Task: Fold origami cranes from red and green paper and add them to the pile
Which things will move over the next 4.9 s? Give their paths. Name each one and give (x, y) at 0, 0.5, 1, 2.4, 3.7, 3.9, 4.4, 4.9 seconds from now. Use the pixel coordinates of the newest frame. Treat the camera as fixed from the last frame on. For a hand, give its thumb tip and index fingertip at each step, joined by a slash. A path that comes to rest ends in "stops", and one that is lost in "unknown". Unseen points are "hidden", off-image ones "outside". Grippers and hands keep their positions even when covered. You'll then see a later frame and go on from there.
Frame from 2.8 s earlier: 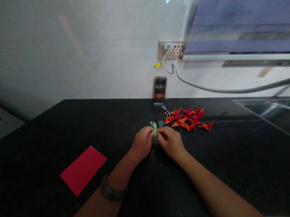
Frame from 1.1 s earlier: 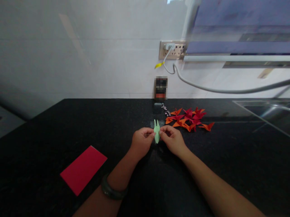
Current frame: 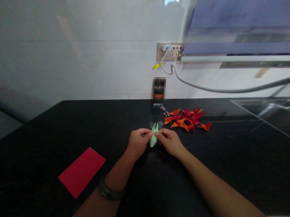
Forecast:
light green origami crane: (154, 136) (154, 135) (155, 135) (154, 135) (153, 132) (154, 136) (154, 137) (155, 144)
left hand: (154, 133)/(153, 134) (154, 133)/(154, 131) (154, 131)/(152, 133) (156, 134)/(152, 133) (156, 134)/(155, 137) (154, 132)/(153, 138) (157, 134)/(156, 136) (159, 137)/(157, 143)

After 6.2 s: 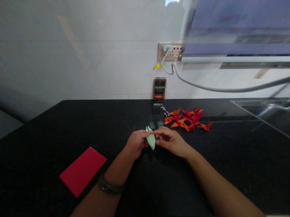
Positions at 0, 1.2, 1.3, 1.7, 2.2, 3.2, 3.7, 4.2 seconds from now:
light green origami crane: (151, 138) (158, 142) (160, 142) (160, 142) (157, 140) (157, 129) stops
left hand: (152, 132)/(152, 134) (157, 137)/(156, 143) (157, 138)/(157, 144) (161, 134)/(159, 145) (158, 133)/(156, 143) (158, 134)/(158, 129) (157, 133)/(156, 131) (157, 132)/(152, 125)
right hand: (156, 142)/(151, 135) (156, 135)/(161, 140) (156, 135)/(162, 141) (157, 133)/(162, 140) (157, 133)/(160, 138) (160, 131)/(158, 134) (158, 131)/(156, 134) (157, 131)/(158, 133)

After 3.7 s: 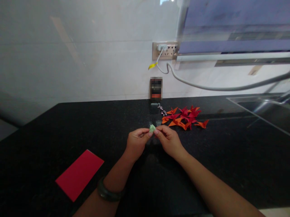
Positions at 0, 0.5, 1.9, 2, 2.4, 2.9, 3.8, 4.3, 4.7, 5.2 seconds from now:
left hand: (153, 133)/(152, 131) (153, 132)/(149, 125) (151, 130)/(151, 133) (150, 129)/(150, 132) (152, 131)/(152, 131) stops
right hand: (155, 131)/(153, 134) (153, 131)/(155, 133) (151, 135)/(150, 136) (150, 137)/(150, 137) (152, 134)/(153, 136) (156, 132)/(155, 135) (153, 137)/(152, 131) (154, 134)/(152, 135) stops

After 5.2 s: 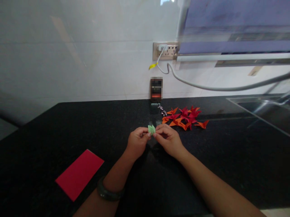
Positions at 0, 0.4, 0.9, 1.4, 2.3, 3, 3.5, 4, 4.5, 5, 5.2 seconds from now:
light green origami crane: (152, 130) (153, 130) (152, 134) (156, 135) (152, 133) (153, 135) (154, 138) (153, 134) (151, 134) (152, 134) (154, 132)
left hand: (152, 135)/(153, 133) (154, 134)/(152, 132) (158, 139)/(156, 136) (159, 145)/(157, 145) (154, 131)/(156, 135) (155, 132)/(157, 137) (156, 135)/(157, 140) (157, 135)/(157, 137) (156, 135)/(154, 137) (158, 138)/(156, 135) (153, 132)/(151, 133)
right hand: (155, 134)/(154, 136) (155, 133)/(156, 127) (155, 134)/(154, 137) (152, 138)/(158, 142) (156, 133)/(154, 133) (157, 135)/(154, 132) (158, 138)/(155, 137) (158, 136)/(156, 140) (157, 138)/(153, 139) (156, 131)/(156, 135) (158, 129)/(159, 133)

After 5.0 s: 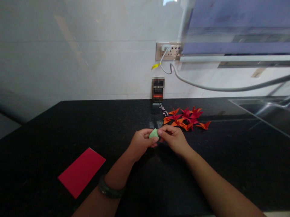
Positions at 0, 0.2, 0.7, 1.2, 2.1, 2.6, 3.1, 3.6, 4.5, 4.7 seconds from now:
light green origami crane: (154, 134) (155, 131) (155, 133) (156, 132) (156, 130) (156, 130) (156, 130) (158, 127) (192, 135) (200, 130)
left hand: (160, 138)/(158, 135) (155, 132)/(153, 133) (154, 132)/(149, 129) (156, 132)/(154, 131) (152, 132)/(155, 133) (153, 132)/(155, 133) (153, 132)/(155, 132) (151, 131)/(151, 132) (151, 130)/(152, 133) (153, 131)/(154, 134)
right hand: (158, 131)/(158, 135) (160, 129)/(161, 132) (156, 134)/(158, 137) (156, 133)/(156, 135) (160, 130)/(160, 130) (160, 131)/(159, 131) (160, 132)/(158, 130) (164, 126)/(166, 129) (199, 133)/(202, 136) (207, 130)/(210, 134)

